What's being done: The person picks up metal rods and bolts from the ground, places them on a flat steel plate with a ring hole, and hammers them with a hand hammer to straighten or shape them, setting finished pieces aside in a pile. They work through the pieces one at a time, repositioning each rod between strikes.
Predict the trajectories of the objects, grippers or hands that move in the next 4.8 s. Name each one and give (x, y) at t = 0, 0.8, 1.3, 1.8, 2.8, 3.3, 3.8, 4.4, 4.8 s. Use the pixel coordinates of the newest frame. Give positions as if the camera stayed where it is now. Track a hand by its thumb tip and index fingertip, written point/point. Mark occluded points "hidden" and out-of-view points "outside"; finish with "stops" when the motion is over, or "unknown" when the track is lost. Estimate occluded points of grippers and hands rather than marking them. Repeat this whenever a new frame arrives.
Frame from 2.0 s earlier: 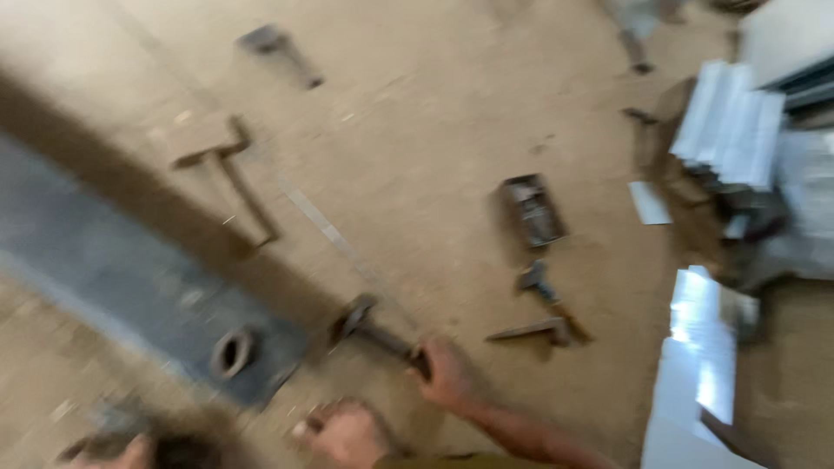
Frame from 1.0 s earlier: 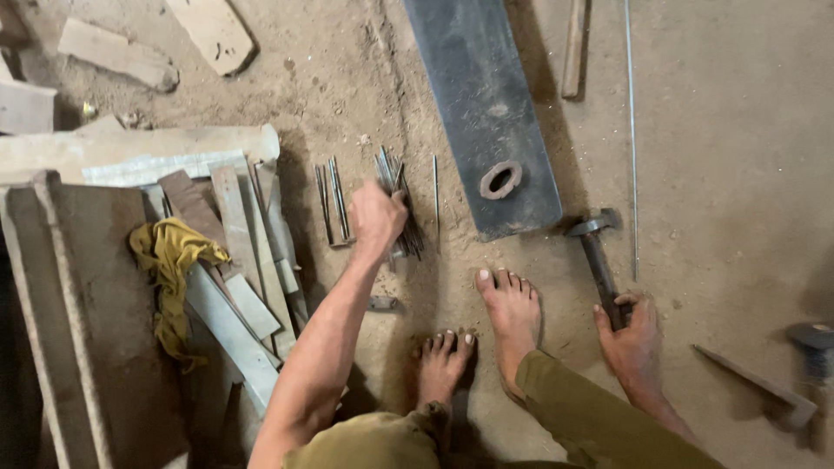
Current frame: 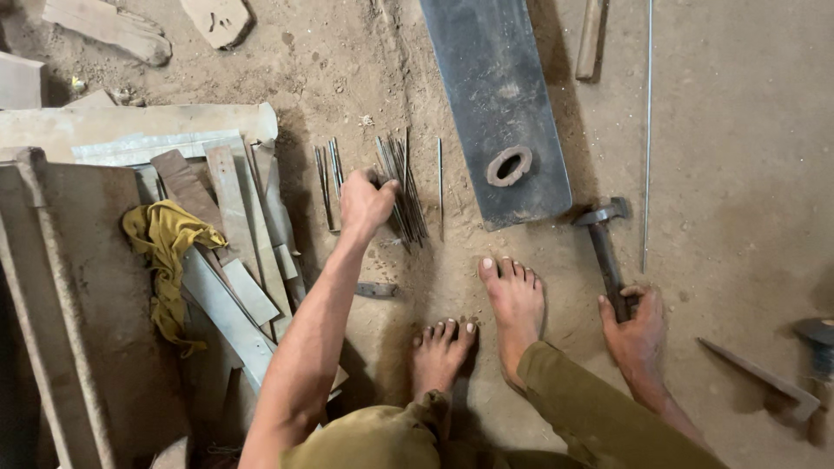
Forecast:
hand hammer with dark handle: (606, 254) (608, 248) (599, 257) (605, 245) (577, 238) (589, 224) (687, 340) (728, 377) (635, 288)
bunch of thin metal rods: (394, 189) (493, 108) (530, 221) (496, 103) (487, 129) stops
left hand: (394, 183)/(386, 183) (506, 108)/(514, 93) (538, 233)/(547, 199) (498, 106)/(509, 86) (490, 124)/(491, 112) (494, 122)/(491, 117) (495, 123)/(490, 119) stops
right hand: (596, 290)/(626, 281) (595, 259)/(621, 240) (523, 280)/(516, 293) (588, 260)/(607, 238) (576, 290)/(582, 289) (584, 282)/(593, 270) (587, 298)/(598, 289) (593, 294)/(600, 293) (600, 302)/(606, 298)

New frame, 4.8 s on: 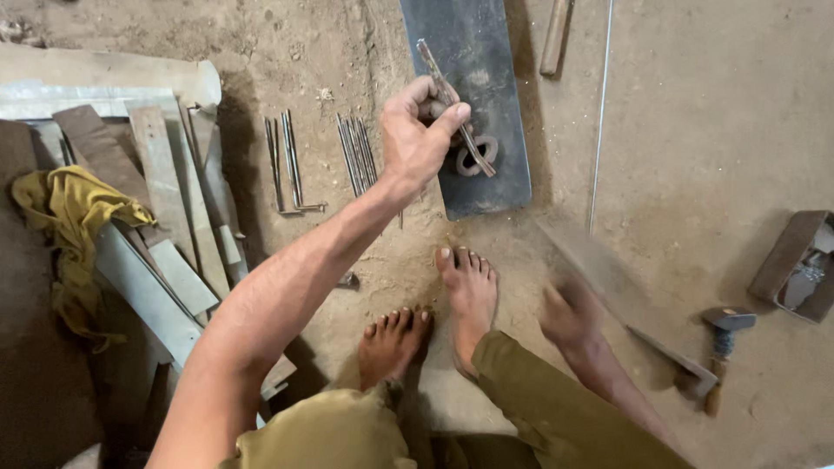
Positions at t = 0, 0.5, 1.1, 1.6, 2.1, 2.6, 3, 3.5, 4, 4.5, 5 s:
hand hammer with dark handle: (586, 280) (597, 246) (545, 203) (656, 359) (534, 208) (573, 200) (537, 166) (530, 172) (498, 168) (503, 176) (570, 253)
bunch of thin metal rods: (456, 108) (459, 107) (463, 113) (464, 116) (467, 119) (455, 93) (449, 40) (453, 45) (443, 35) (448, 47) (353, 147)
left hand: (463, 109)/(456, 108) (466, 107)/(453, 115) (468, 114)/(460, 122) (473, 115)/(455, 126) (476, 121)/(457, 129) (465, 96)/(457, 105) (458, 43)/(428, 55) (464, 47)/(433, 56) (462, 48)/(434, 54) (458, 51)/(437, 62) (362, 151)/(357, 146)
right hand: (549, 292)/(553, 289) (544, 282)/(549, 278) (546, 267)/(554, 268) (541, 264)/(555, 267) (543, 266)/(556, 275) (564, 260)/(566, 268) (534, 253)/(554, 217) (530, 245)/(554, 213) (509, 245)/(525, 209) (511, 248)/(527, 218) (561, 304)/(575, 289)

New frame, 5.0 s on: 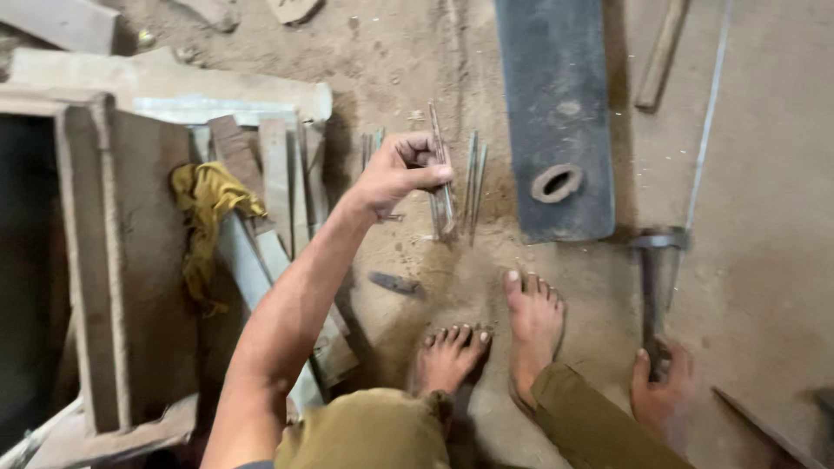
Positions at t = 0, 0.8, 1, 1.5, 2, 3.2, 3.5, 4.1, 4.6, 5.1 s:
hand hammer with dark handle: (654, 300) (655, 293) (655, 293) (655, 290) (655, 291) (657, 287) (687, 301) (659, 307) (613, 249) (780, 438)
bunch of thin metal rods: (443, 169) (363, 177) stops
bunch of thin metal rods: (447, 184) (444, 187) (445, 189) (437, 189) (451, 163) (541, 145) stops
left hand: (450, 173)/(445, 168) (454, 173)/(417, 157) (437, 167)/(437, 171) (441, 182)/(428, 175) (456, 158)/(449, 131) (545, 134)/(538, 116) (542, 138)/(536, 121) (545, 137)/(535, 125) stops
right hand: (637, 354)/(655, 340) (628, 330)/(658, 325) (628, 328)/(659, 321) (627, 326)/(659, 320) (628, 327)/(661, 320) (635, 316)/(679, 306) (654, 361)/(679, 354) (617, 319)/(616, 318) (636, 318)/(640, 320) (630, 322)/(638, 324)

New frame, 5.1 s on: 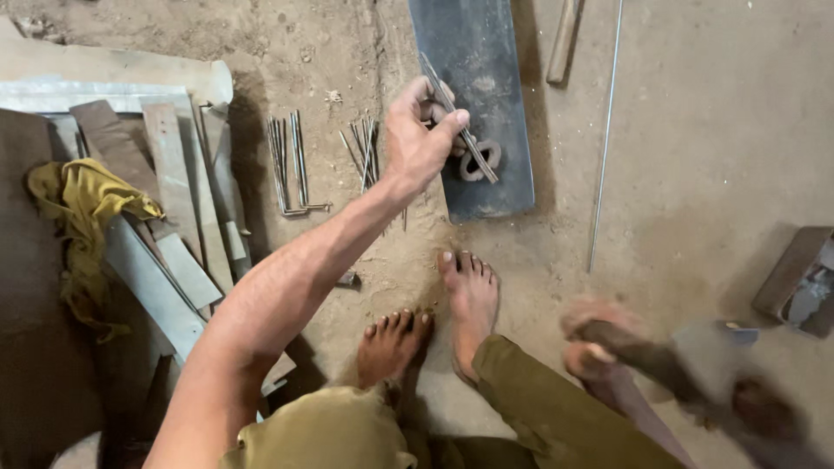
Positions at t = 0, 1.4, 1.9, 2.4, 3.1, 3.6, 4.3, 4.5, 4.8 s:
hand hammer with dark handle: (678, 371) (533, 216) (644, 377) (547, 206) (560, 228) (593, 210) (520, 182) (560, 181) (552, 188)
bunch of thin metal rods: (460, 119) (460, 116) (464, 120) (468, 121) (468, 120) (452, 66) (464, 55) (465, 57) (463, 64)
left hand: (461, 115)/(451, 106) (466, 116)/(450, 116) (468, 117)/(453, 121) (476, 123)/(455, 125) (478, 126)/(456, 128) (468, 67)/(452, 68) (473, 60)/(454, 62) (477, 59)/(455, 57) (478, 68)/(447, 70)
right hand: (554, 287)/(561, 288) (555, 277)/(562, 269) (558, 280)/(563, 269) (554, 271)/(562, 269) (559, 282)/(564, 288) (568, 267)/(590, 256) (532, 244)/(556, 208) (544, 254)/(566, 216) (542, 262)/(557, 232)

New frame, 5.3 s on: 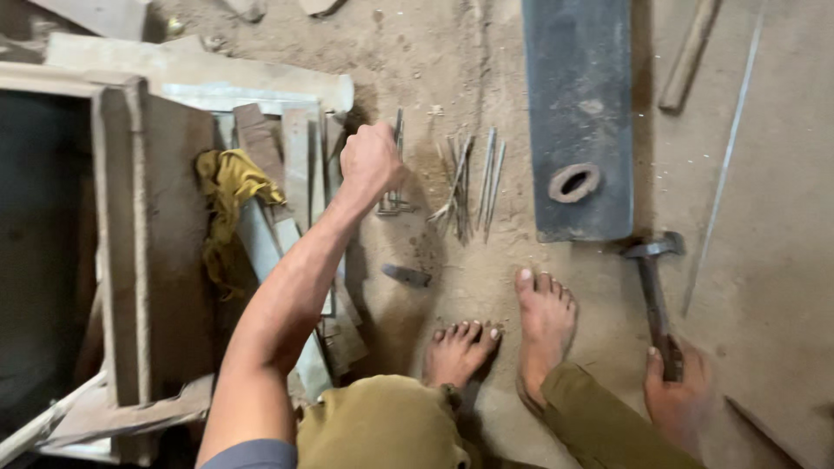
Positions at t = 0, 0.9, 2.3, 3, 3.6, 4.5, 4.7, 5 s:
hand hammer with dark handle: (655, 302) (677, 280) (659, 294) (683, 303) (658, 301) (669, 278) (630, 244) (622, 242)
bunch of thin metal rods: (457, 186) hidden (539, 102) (578, 224) (550, 114) (558, 140) (556, 139) (550, 133)
right hand: (651, 352)/(674, 346) (726, 344)/(733, 340) (642, 332)/(674, 325) (560, 281)/(545, 280) (644, 340)/(667, 334) (641, 316)/(642, 303) (640, 315)/(641, 317) (648, 312)/(653, 316)

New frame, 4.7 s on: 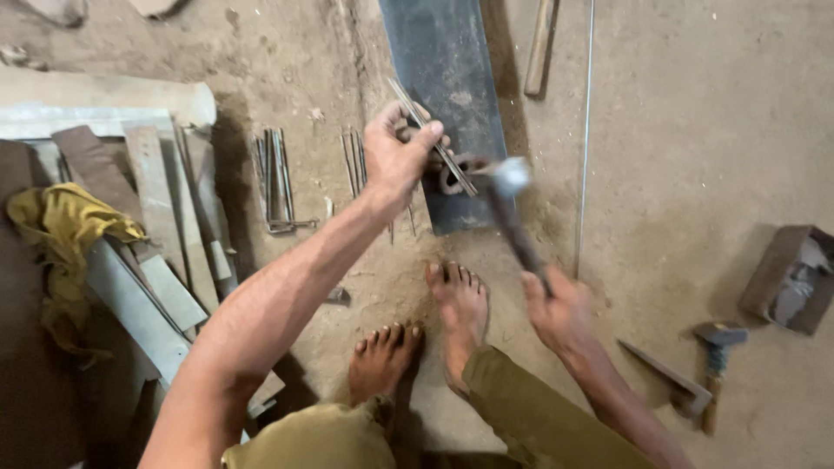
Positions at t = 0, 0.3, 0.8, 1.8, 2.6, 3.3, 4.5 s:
hand hammer with dark handle: (516, 228) (509, 227) (648, 348) (591, 301) (548, 223) (629, 286) (560, 222)
bunch of thin metal rods: (433, 137) (426, 131) (434, 136) (436, 134) (435, 135) (437, 139) (427, 75)
left hand: (435, 125)/(429, 118) (437, 125)/(430, 120) (437, 123)/(429, 119) (439, 126)/(428, 128) (442, 128)/(426, 135) (446, 133)/(426, 143) (438, 72)/(424, 78)
right hand: (537, 290)/(540, 291) (543, 287)/(549, 288) (543, 284)/(550, 280) (557, 291)/(561, 277) (544, 275)/(553, 269) (546, 288)/(554, 287) (543, 271)/(567, 259)

